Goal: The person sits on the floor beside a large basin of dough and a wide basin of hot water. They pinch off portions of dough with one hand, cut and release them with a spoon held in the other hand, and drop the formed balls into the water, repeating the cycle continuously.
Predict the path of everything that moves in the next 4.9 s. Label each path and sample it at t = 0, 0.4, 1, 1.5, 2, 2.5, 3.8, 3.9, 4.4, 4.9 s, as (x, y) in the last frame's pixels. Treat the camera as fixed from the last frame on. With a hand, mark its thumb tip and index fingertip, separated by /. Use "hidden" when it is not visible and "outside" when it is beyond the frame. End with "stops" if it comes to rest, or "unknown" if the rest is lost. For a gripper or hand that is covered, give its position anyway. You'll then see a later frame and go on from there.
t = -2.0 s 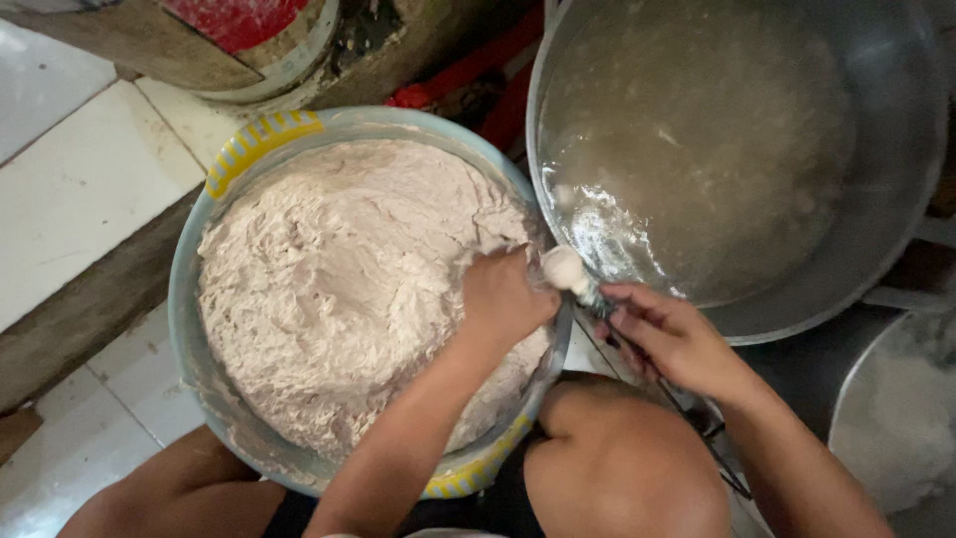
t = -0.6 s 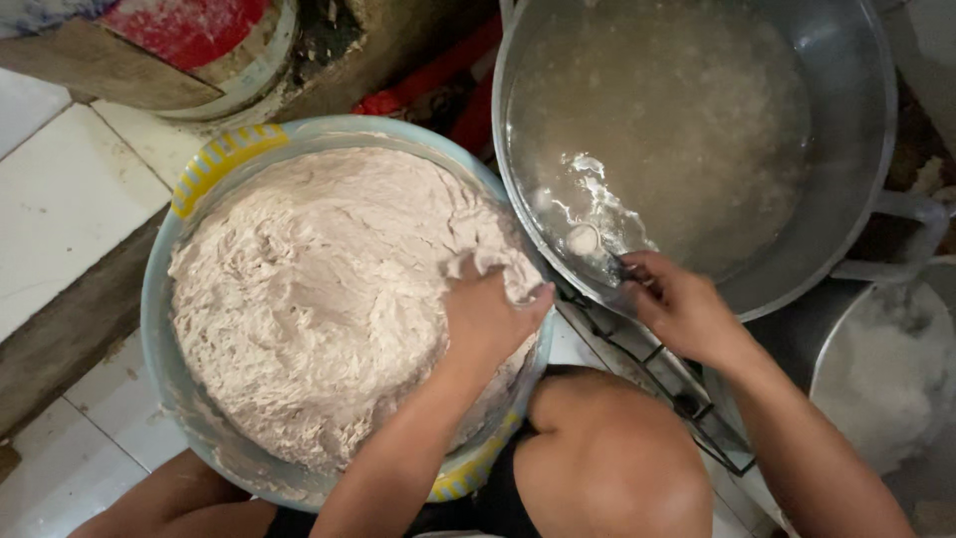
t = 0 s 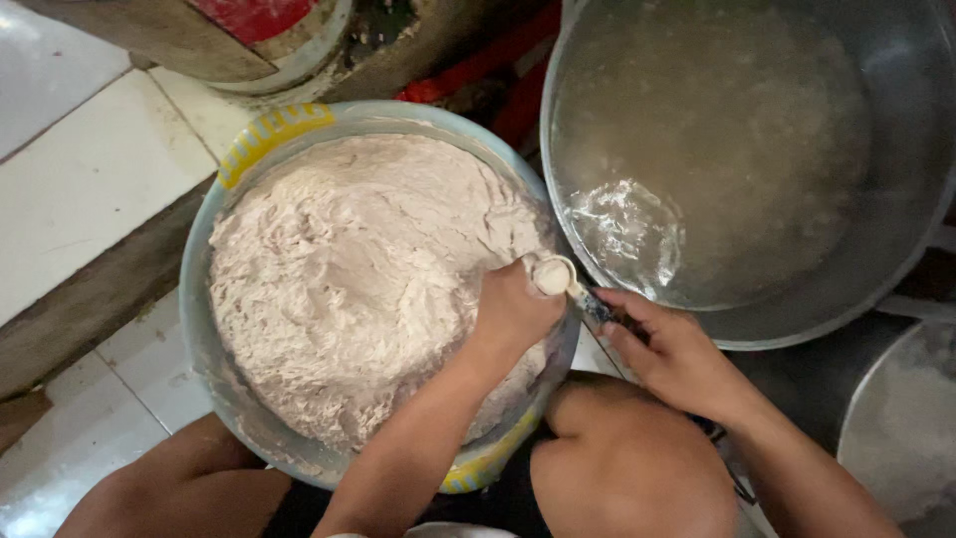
small spoon with black handle: (581, 297) (602, 243) (655, 149) (594, 271) (603, 246) (584, 272) (574, 271) (602, 239) (624, 160) (688, 198)
left hand: (559, 277)/(547, 265) (427, 207)/(380, 205) (558, 192)/(496, 160) (553, 259)/(534, 247) (552, 261)/(518, 238) (553, 260)/(534, 251) (543, 268)/(511, 225) (549, 264)/(513, 218) (576, 311)/(521, 251) (552, 241)/(524, 236)
right hand: (612, 330)/(599, 293) (620, 250)/(600, 233) (656, 174)/(660, 137) (616, 304)/(610, 271) (621, 277)/(612, 239) (611, 301)/(599, 263) (602, 290)/(585, 265) (613, 258)/(599, 233) (635, 186)/(643, 156) (691, 234)/(705, 200)

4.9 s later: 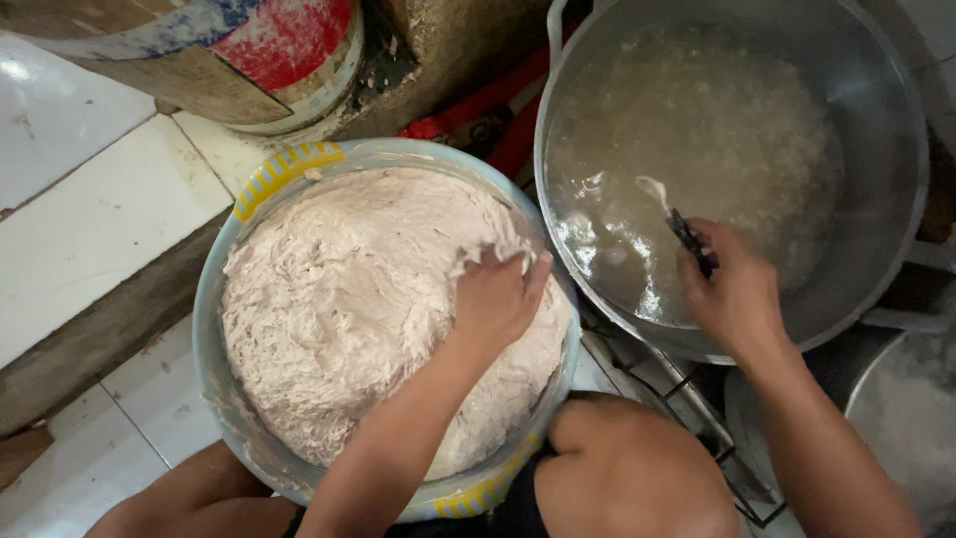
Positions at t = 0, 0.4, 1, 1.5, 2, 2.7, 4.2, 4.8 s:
small spoon with black handle: (675, 223) (590, 301) (639, 290) (579, 322) (673, 281) (598, 309) (614, 311) (594, 322)
left hand: (550, 266)/(523, 262) (559, 291)/(541, 273) (571, 301)/(537, 283) (560, 303)/(547, 293) (574, 311)/(539, 288) (564, 326)/(537, 290) (571, 308)/(546, 290) (571, 310)/(555, 300)
right hand: (681, 256)/(692, 224) (615, 336)/(607, 297) (658, 313)/(655, 276) (607, 350)/(590, 309) (681, 311)/(684, 274) (630, 331)/(609, 303) (642, 339)/(626, 308) (624, 355)/(608, 317)

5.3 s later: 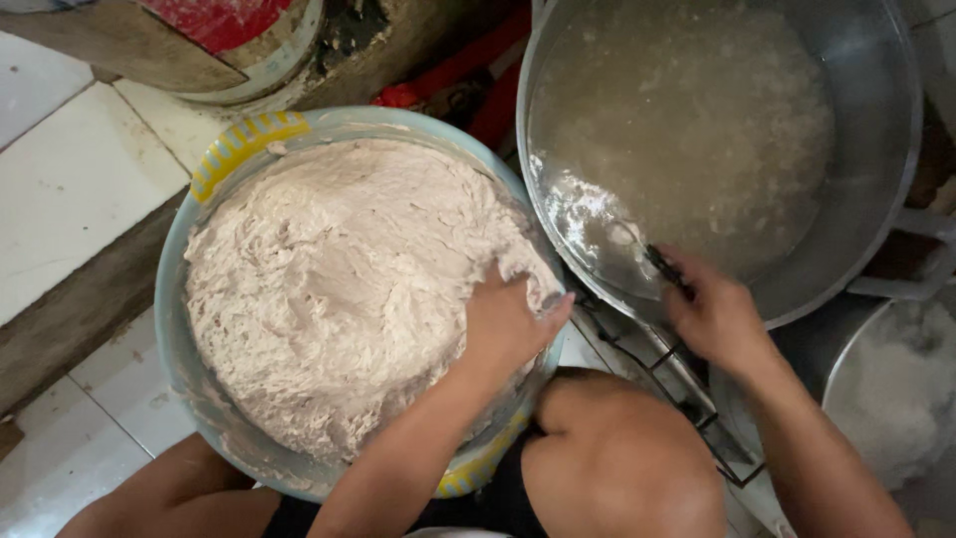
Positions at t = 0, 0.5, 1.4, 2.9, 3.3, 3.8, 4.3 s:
small spoon with black handle: (651, 256) (570, 306) (688, 243) (604, 275) (572, 303) (648, 261) (585, 307)
left hand: (564, 296)/(523, 273) (543, 280)/(527, 273) (503, 143)/(493, 150) (546, 271)/(524, 262) (545, 282)/(534, 277) (557, 279)/(526, 271) (551, 289)/(535, 273)
right hand: (667, 285)/(667, 245) (596, 338)/(576, 302) (694, 274)/(701, 236) (637, 304)/(622, 283) (601, 334)/(583, 298) (661, 298)/(655, 260) (618, 334)/(594, 301)

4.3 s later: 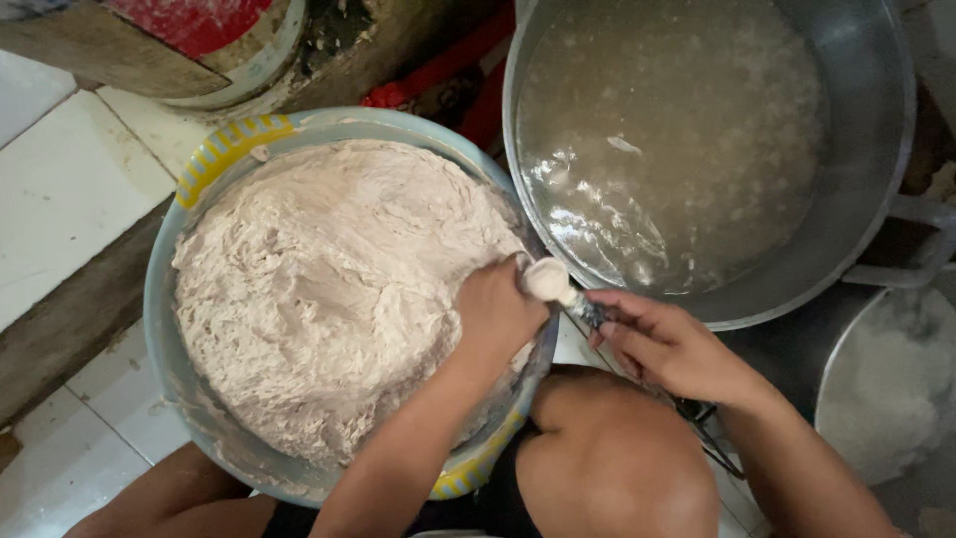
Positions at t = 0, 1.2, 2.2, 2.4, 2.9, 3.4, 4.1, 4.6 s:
small spoon with black handle: (578, 303) (633, 237) (586, 293) (631, 262) (580, 299) (627, 271) (563, 297) (589, 178)
left hand: (545, 286)/(528, 270) (541, 311)/(518, 264) (549, 282)/(530, 265) (559, 286)/(521, 262) (558, 283)/(544, 277) (560, 297)/(531, 274) (542, 280)/(521, 263) (491, 255)/(435, 246)
right hand: (612, 330)/(588, 297) (640, 266)/(633, 235) (619, 320)/(600, 292) (648, 292)/(647, 257) (607, 330)/(592, 292) (647, 304)/(634, 266) (589, 326)/(568, 288) (591, 205)/(588, 167)

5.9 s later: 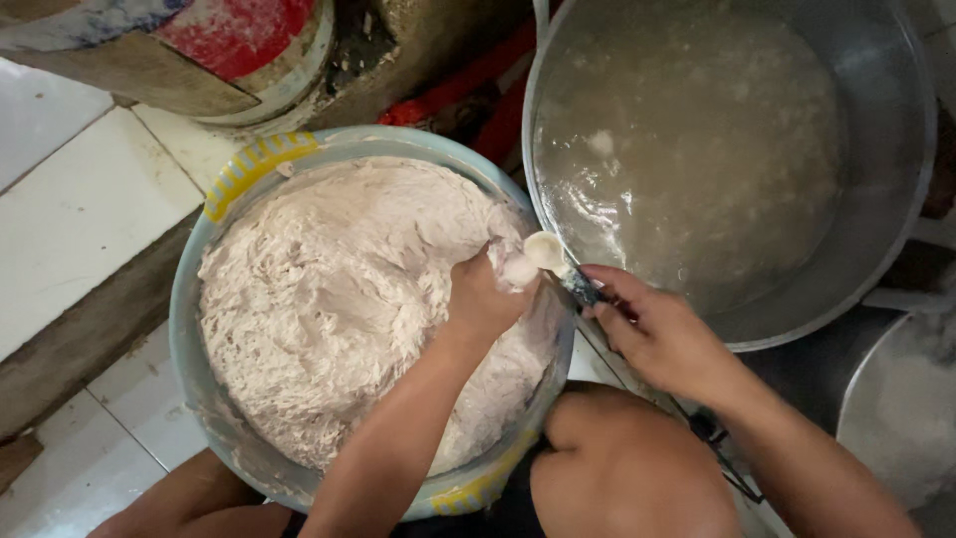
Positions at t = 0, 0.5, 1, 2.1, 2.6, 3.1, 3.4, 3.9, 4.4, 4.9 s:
small spoon with black handle: (572, 278) (600, 228) (567, 280) (559, 294) (592, 196) (554, 289) (573, 257) (669, 163) (576, 264) (557, 281)
large mass of pale dough: (372, 315) (373, 316) (370, 314) (370, 313) (374, 317) (370, 316) (363, 311) (394, 286) (376, 311) (375, 313)
left hand: (541, 265)/(521, 244) (545, 274)/(496, 249) (537, 264)/(521, 254) (537, 269)/(522, 260) (553, 282)/(519, 261) (531, 268)/(524, 257) (487, 259)/(474, 242) (524, 186)/(461, 160) (541, 264)/(526, 257) (531, 267)/(516, 252)
right hand: (601, 313)/(586, 273) (618, 259)/(608, 221) (595, 311)/(581, 275) (584, 319)/(570, 283) (608, 218)/(604, 182) (580, 321)/(570, 285) (588, 282)/(580, 251) (670, 200)/(684, 162) (602, 295)/(603, 267) (583, 311)/(574, 287)

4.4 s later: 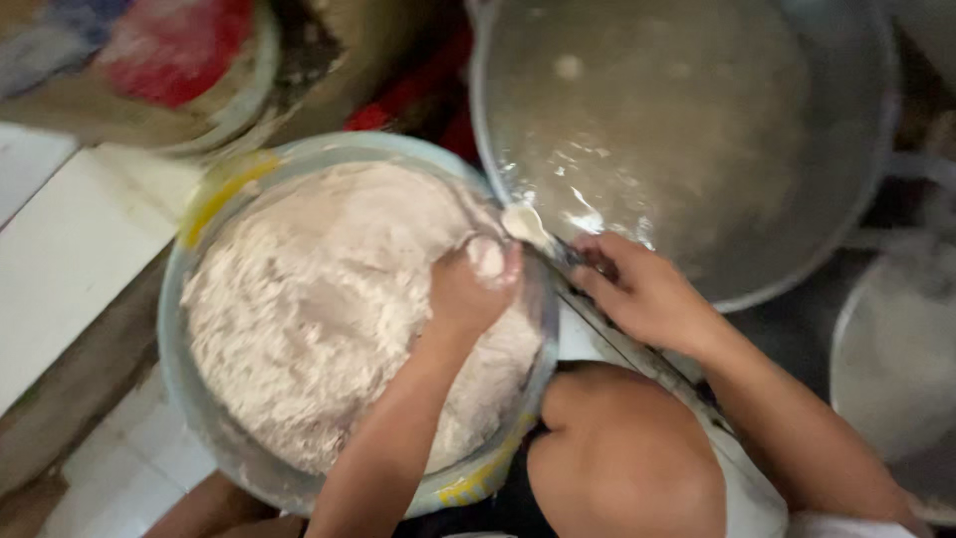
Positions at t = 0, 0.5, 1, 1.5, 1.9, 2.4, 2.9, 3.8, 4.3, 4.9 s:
small spoon with black handle: (551, 245) (535, 264) (577, 177) (535, 258) (581, 173) (535, 279) (646, 161) (674, 183) (684, 197) (570, 287)
left hand: (517, 249)/(502, 245) (510, 254)/(493, 241) (517, 238)/(501, 239) (512, 252)/(493, 242) (523, 251)/(509, 243) (515, 252)/(508, 245) (328, 220)/(281, 224) (477, 130)/(473, 166) (467, 199)/(406, 199) (542, 273)/(523, 267)
right hand: (580, 273)/(579, 244) (563, 291)/(553, 268) (593, 213)/(590, 186) (566, 279)/(549, 251) (596, 204)/(587, 170) (564, 305)/(545, 268) (654, 191)/(651, 146) (676, 208)/(677, 175) (692, 222)/(693, 187) (596, 320)/(580, 271)

